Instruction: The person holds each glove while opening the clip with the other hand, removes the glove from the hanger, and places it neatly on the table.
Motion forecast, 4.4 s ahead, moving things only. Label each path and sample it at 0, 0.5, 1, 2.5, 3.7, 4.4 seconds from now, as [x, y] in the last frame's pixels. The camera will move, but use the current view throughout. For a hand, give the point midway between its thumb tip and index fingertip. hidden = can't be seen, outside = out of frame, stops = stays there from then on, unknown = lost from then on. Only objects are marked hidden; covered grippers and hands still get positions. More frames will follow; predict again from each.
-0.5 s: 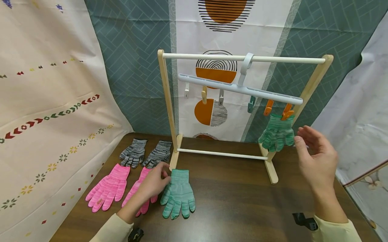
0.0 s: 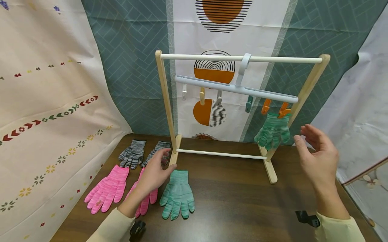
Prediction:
green knit glove: [273, 131] [273, 131] [273, 131] [273, 131] [267, 149] [264, 154]
left hand: [171, 158] [181, 151] [193, 144] [219, 142] [261, 140] [258, 146]
right hand: [300, 130] [299, 127] [293, 121] [283, 114] [277, 120] [276, 120]

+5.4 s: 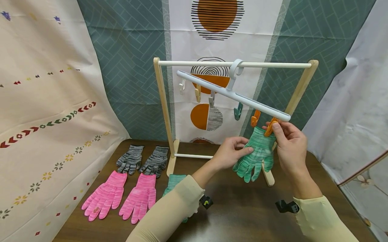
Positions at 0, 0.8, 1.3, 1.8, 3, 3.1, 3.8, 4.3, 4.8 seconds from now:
green knit glove: [255, 155] [246, 157] [235, 159] [224, 166] [212, 193] [211, 194] [211, 196] stops
left hand: [252, 148] [243, 150] [231, 151] [221, 157] [206, 182] [205, 182] [204, 185] [202, 185] [199, 183]
right hand: [272, 122] [273, 121] [273, 122] [273, 123] [272, 123] [272, 122] [276, 122] [282, 126] [285, 133]

